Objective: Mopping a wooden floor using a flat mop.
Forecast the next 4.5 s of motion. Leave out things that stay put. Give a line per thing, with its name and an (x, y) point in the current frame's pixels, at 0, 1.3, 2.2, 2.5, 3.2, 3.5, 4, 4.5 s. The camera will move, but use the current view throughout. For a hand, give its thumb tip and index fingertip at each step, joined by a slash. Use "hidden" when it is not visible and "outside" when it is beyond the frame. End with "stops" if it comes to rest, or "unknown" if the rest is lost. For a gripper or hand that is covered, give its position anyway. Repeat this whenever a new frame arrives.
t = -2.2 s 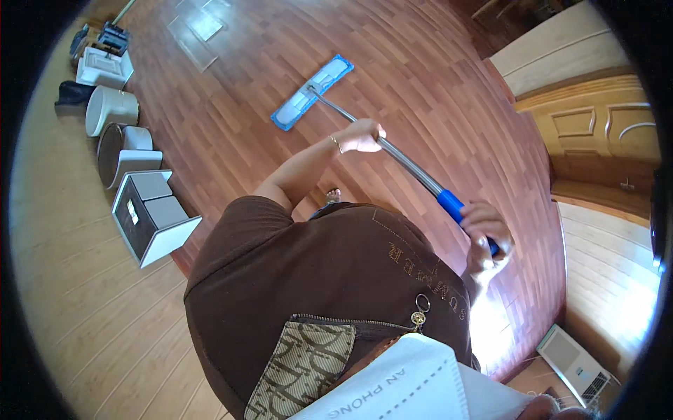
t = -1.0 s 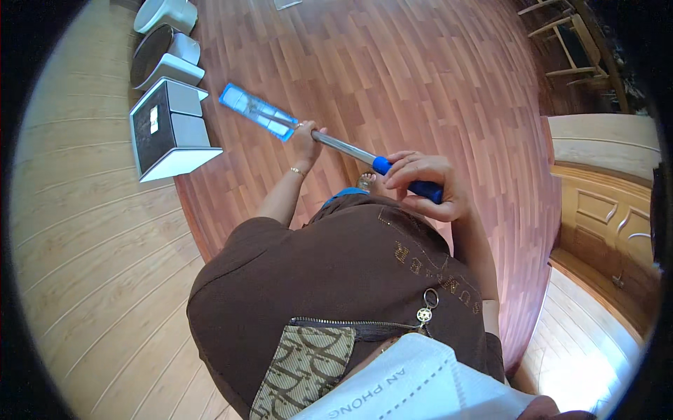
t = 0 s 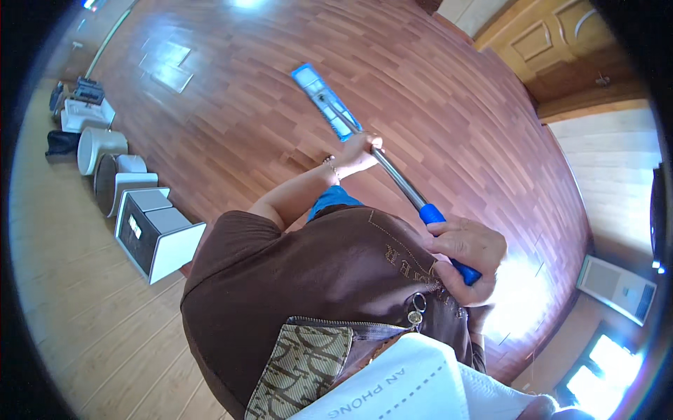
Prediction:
flat mop with blue head and metal handle: (382, 160) (398, 177) (336, 200) (314, 209) (306, 245) (329, 259) (329, 224) (317, 194)
left hand: (379, 150)/(370, 152) (391, 175)/(385, 174) (335, 195)/(335, 196) (317, 206)/(314, 207) (306, 236)/(305, 244) (335, 250)/(330, 259) (329, 220)/(324, 221) (316, 176)/(310, 179)
right hand: (436, 266)/(429, 246) (503, 304)/(501, 274) (488, 210)/(455, 184) (415, 192)/(408, 178) (369, 207)/(368, 199) (361, 214)/(362, 209) (406, 193)/(402, 178) (416, 263)/(406, 247)

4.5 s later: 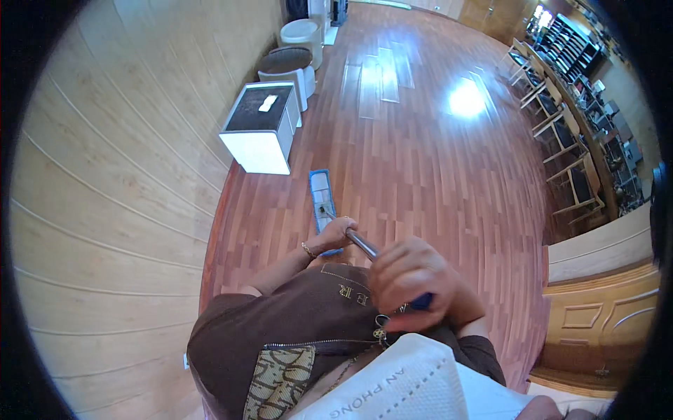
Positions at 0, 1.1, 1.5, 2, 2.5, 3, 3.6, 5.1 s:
flat mop with blue head and metal handle: (355, 238) (312, 215) (368, 197) (424, 230) (417, 313) (370, 360) (349, 363) (442, 324)
left hand: (357, 238)/(352, 235) (258, 283)/(244, 255) (271, 203)/(281, 172) (365, 137)/(388, 120) (436, 211)/(460, 213) (429, 311)/(444, 313) (416, 347)/(423, 357) (418, 326)/(431, 323)
right hand: (384, 326)/(391, 308) (313, 226)/(316, 223) (356, 209)/(361, 212) (400, 241)/(404, 243) (387, 309)/(390, 312) (353, 352)/(342, 354) (328, 355)/(320, 353) (430, 317)/(435, 315)

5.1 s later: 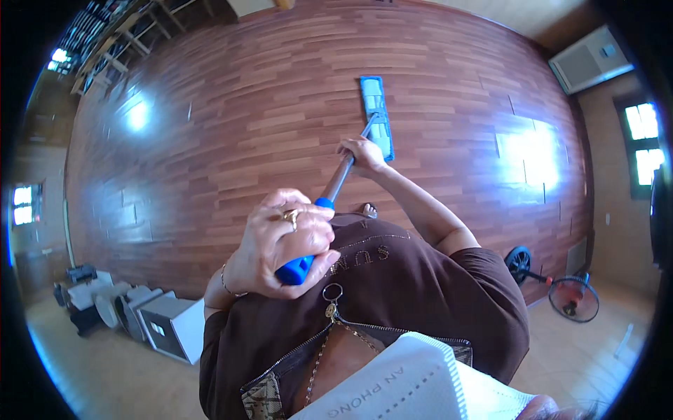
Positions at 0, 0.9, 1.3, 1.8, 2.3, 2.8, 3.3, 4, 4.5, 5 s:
flat mop with blue head and metal handle: (344, 168) (232, 277) (262, 217) (364, 140) (418, 160) (401, 217) (398, 212) (361, 153) (311, 202) (297, 215)
left hand: (329, 253)/(322, 252) (227, 417)/(190, 394) (243, 349)/(204, 329) (326, 204)/(322, 183) (367, 186)/(370, 176) (348, 232)/(358, 219) (348, 243)/(352, 240) (363, 231)/(357, 228) (392, 273)/(385, 264) (366, 200)/(355, 195)
right hand: (343, 158)/(341, 153) (257, 261)/(246, 264) (279, 208)/(271, 206) (367, 140)/(368, 133) (422, 164)/(430, 156) (404, 211)/(408, 213) (406, 204)/(406, 201) (358, 128)/(356, 132) (304, 188)/(298, 189) (365, 153)/(339, 141)

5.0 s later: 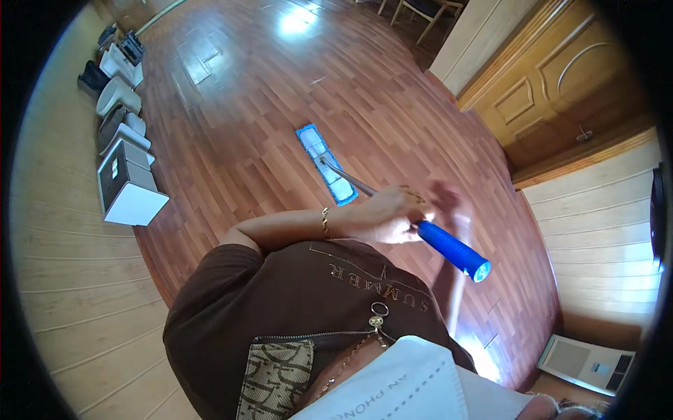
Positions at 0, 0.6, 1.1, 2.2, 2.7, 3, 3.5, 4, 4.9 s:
flat mop with blue head and metal handle: (368, 190) (388, 211) (314, 236) (322, 204) (393, 214) (407, 209) (394, 174) (329, 140) (277, 199)
left hand: (418, 236)/(418, 224) (384, 209)/(375, 205) (311, 231)/(302, 237) (317, 201)/(312, 203) (383, 212)/(383, 203) (402, 221)/(400, 212) (387, 177)/(387, 176) (331, 140)/(324, 139) (270, 211)/(267, 207)
right hand: (451, 210)/(442, 188) (482, 314)/(486, 276) (434, 267)/(416, 251) (399, 257)/(400, 251) (401, 321)/(402, 290) (411, 340)/(437, 310) (423, 242)/(432, 237) (357, 184)/(359, 178) (368, 177)/(341, 178)

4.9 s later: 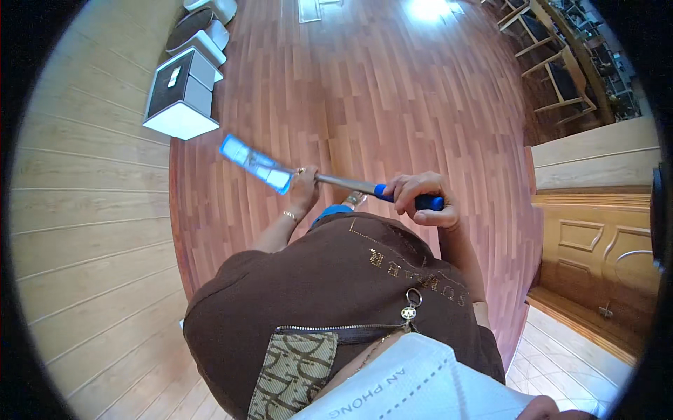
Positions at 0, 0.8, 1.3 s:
flat mop with blue head and metal handle: (330, 180) (370, 187) (384, 167)
left hand: (317, 178)/(316, 173) (375, 179)/(360, 178) (385, 179)/(391, 158)
right hand: (421, 224)/(398, 208) (421, 319)/(400, 303) (337, 273)/(335, 241)

